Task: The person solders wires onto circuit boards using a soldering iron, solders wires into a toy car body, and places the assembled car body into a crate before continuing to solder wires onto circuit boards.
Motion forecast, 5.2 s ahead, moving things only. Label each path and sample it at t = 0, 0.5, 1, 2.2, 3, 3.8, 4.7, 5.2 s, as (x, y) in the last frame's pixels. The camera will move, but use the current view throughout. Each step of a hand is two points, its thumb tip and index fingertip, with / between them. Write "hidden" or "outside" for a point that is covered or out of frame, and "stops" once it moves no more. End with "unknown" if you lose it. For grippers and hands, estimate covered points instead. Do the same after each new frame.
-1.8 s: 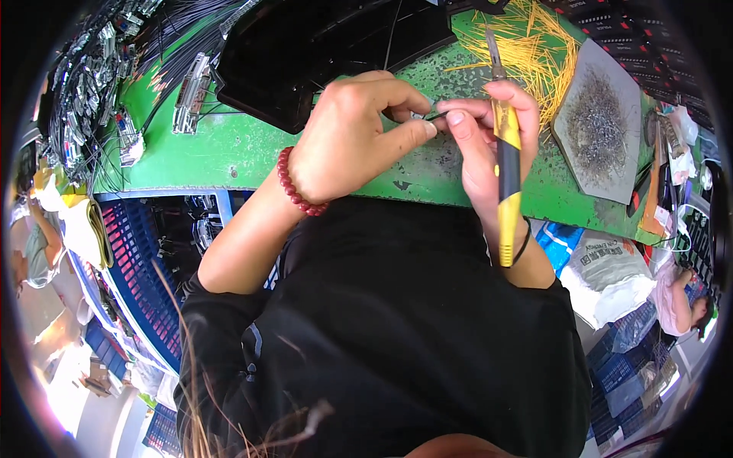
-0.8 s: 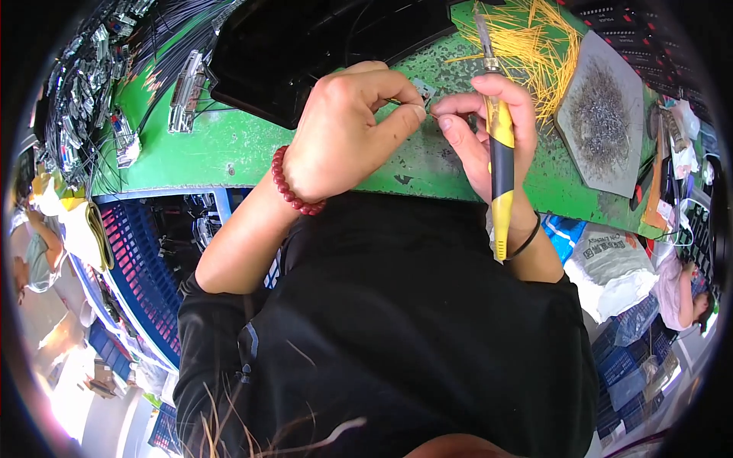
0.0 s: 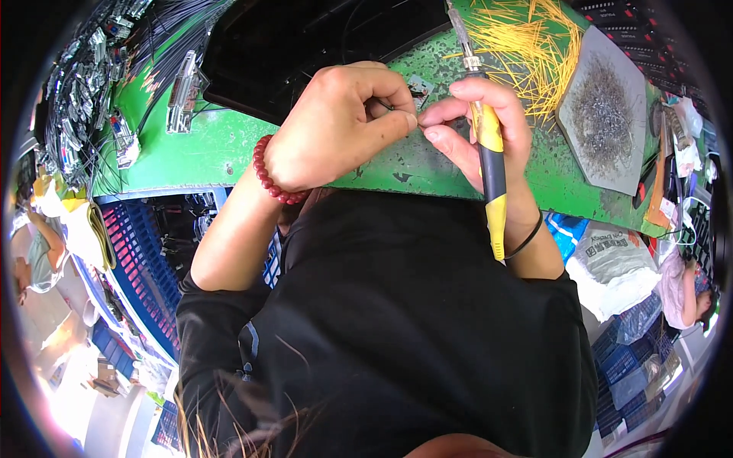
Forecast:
yellow and black soldering iron: (489, 140) (568, 173) (605, 200) (625, 227) (527, 171) (523, 170) (523, 166) (488, 107)
left hand: (404, 120)/(402, 115) (401, 101)/(399, 97) (391, 98)/(391, 98) (390, 100)/(389, 98) (405, 98)/(399, 97) (405, 98)/(399, 97) (402, 100)/(397, 98) (407, 89)/(397, 84)
right hand: (426, 131)/(447, 85) (577, 179)/(548, 117) (597, 190)/(601, 173) (623, 192)/(625, 192) (505, 159)/(513, 142) (495, 160)/(508, 142) (499, 155)/(518, 128) (446, 108)/(440, 87)

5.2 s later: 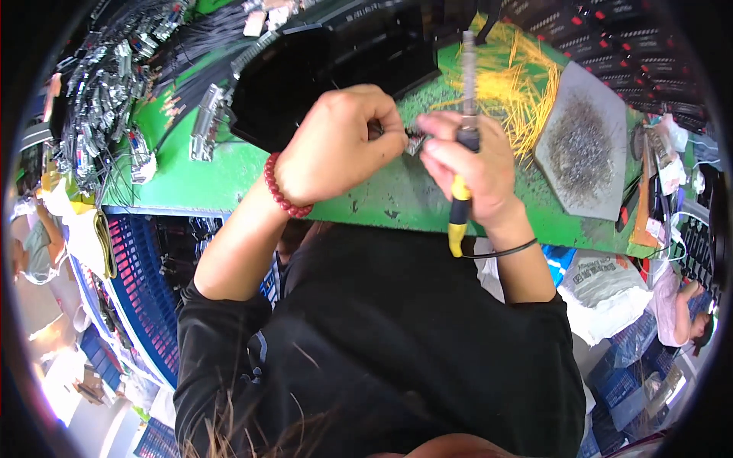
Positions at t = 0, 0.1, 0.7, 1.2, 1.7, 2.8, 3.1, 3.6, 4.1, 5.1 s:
yellow and black soldering iron: (465, 155) (450, 141) (544, 157) (604, 225) (549, 256) (451, 167) (447, 179) (474, 149) (455, 181) (481, 184)
black toy car body: (338, 66) (338, 66) (375, 57) (445, 101) (460, 127) (268, 364) (273, 350) (268, 348) hidden hidden
chrome toy light piece with black wires: (207, 123) (207, 123) (226, 172) (305, 97) (416, 29) (244, 359) (250, 337) (248, 345) hidden hidden
left hand: (398, 139)/(390, 134) (388, 142)/(384, 120) (317, 190)/(341, 159) (437, 110)/(446, 103) (419, 105)/(400, 110) (273, 377)/(269, 382) (286, 355)/(290, 359) (268, 324)/(271, 327) (180, 286)/(178, 282) (401, 184)/(402, 141)
right hand: (431, 155)/(424, 140) (421, 151)/(410, 132) (476, 126)/(524, 87) (588, 180)/(620, 183) (516, 237)/(525, 202) (390, 124)/(402, 96) (388, 129)/(392, 100) (424, 113)/(429, 93) (414, 153)/(420, 137) (430, 172)/(445, 156)

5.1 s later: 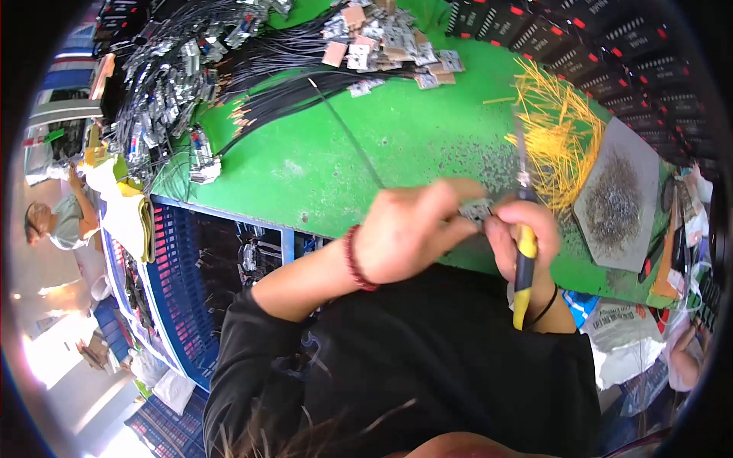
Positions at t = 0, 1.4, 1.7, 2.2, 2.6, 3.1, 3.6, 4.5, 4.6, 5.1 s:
yellow and black soldering iron: (526, 235) (623, 264) (625, 258) (590, 259) (524, 254) (517, 255) (514, 236) (528, 254) (525, 253) (521, 253)
small circuit board with black cable: (476, 211) (453, 192) stops
short yellow wires: hidden (522, 154) (501, 145) (448, 167) (434, 201) (435, 201) (439, 201) (446, 203) (446, 202) (440, 203)
left hand: (459, 227)/(468, 193) (504, 144)/(506, 141) (474, 141)/(476, 133) (429, 167)/(425, 165) (419, 201)/(414, 203) (422, 199)/(418, 201) unknown
right hand: (484, 218)/(499, 208) (621, 241)/(628, 237) (619, 233)/(626, 228) (582, 243)/(586, 228) (502, 243)/(512, 225) (495, 248)/(506, 227) (482, 225)/(497, 200) (508, 243)/(515, 224) (506, 242)/(517, 227) (496, 240)/(507, 229)

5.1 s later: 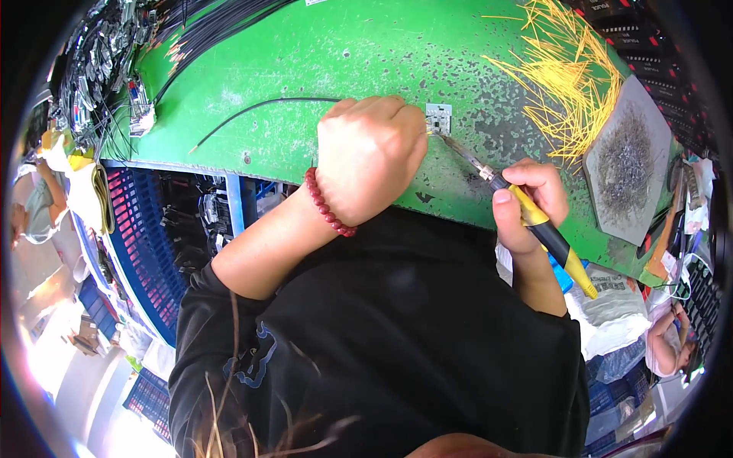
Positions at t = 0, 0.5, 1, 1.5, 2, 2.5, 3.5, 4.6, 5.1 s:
yellow and black soldering iron: (526, 208) (512, 187) (476, 177) (522, 169) (515, 169) (537, 179) (629, 216) (502, 157) (520, 160)
short yellow wires: (420, 133) (410, 134) (401, 134) (401, 134) (401, 134) (401, 134) (401, 134) (401, 134) hidden
chrome toy light piece with black wires: (142, 121) (142, 121) (142, 121) (142, 121) (153, 111) (121, 213) outside (214, 91) (212, 92)
left hand: (413, 130)/(407, 135) (417, 132)/(409, 136) (371, 113)/(369, 108) (291, 38)/(286, 22) (151, 128)/(152, 122) (107, 249)/(105, 243) unknown
right hand: (494, 187)/(509, 175) (469, 168)/(483, 138) (448, 149)/(447, 127) (494, 155)/(502, 117) (486, 149)/(490, 118) (512, 151)/(514, 115) (537, 130)/(637, 118) (463, 125)/(466, 108) (479, 136)/(495, 108)

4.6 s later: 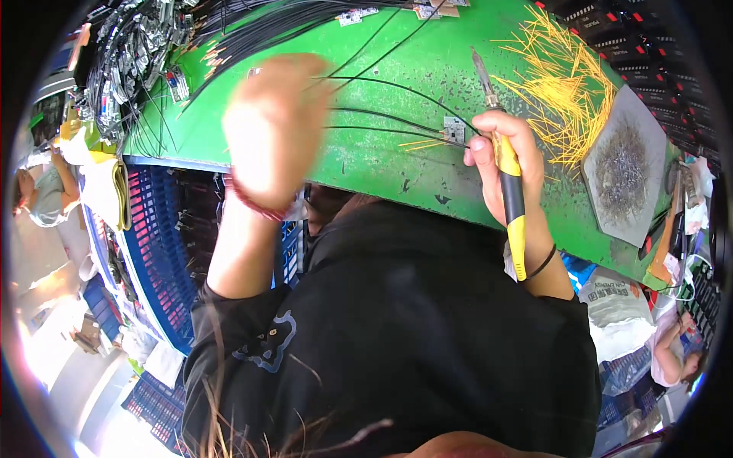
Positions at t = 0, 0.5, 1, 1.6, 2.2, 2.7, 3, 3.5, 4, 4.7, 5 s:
yellow and black soldering iron: (506, 163) (522, 166) (531, 175) (527, 173) (622, 286) (622, 286) (623, 287) (627, 285) (629, 266) (546, 197) (546, 197)
left hand: (327, 91)/(325, 65) (458, 154)/(460, 148) (452, 149)/(454, 141) (454, 150)/(456, 146) (428, 133)/(434, 130) (426, 129)/(430, 127) (427, 129)/(431, 127) (428, 131)/(429, 129) (445, 138)/(444, 131) stops
right hand: (473, 137)/(475, 122) (486, 147)/(500, 122) (484, 153)/(512, 127) (486, 149)/(504, 125) (626, 261)/(631, 257) (626, 262)/(629, 260) (629, 263)/(630, 261) (630, 263)/(632, 263) (632, 251)/(629, 245) (526, 184)/(531, 172) (520, 182)/(527, 171)

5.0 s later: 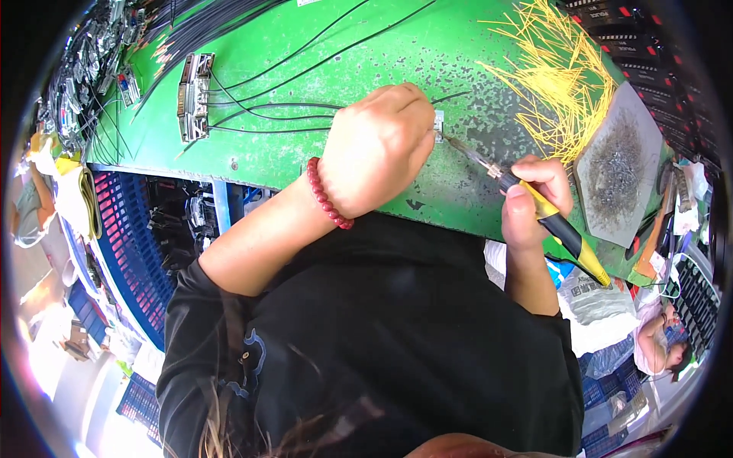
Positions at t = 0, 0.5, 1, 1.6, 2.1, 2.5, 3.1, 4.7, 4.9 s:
yellow and black soldering iron: (536, 204) (534, 203) (543, 203) (536, 149) (525, 173) (512, 161) (560, 206) (535, 197) (533, 196)
left hand: (425, 129)/(423, 124) (423, 126)/(421, 123) (424, 126)/(421, 123) (430, 142)/(434, 129) (435, 127)/(429, 126) (437, 144)/(432, 139) (421, 126)/(420, 126) stops
right hand: (507, 185)/(515, 172) (510, 183)/(516, 171) (526, 187)/(536, 170) (481, 110)/(514, 83) (475, 135)/(503, 111) (456, 133)/(480, 98) (552, 184)/(528, 137) (506, 181)/(518, 166) (505, 180)/(515, 166)

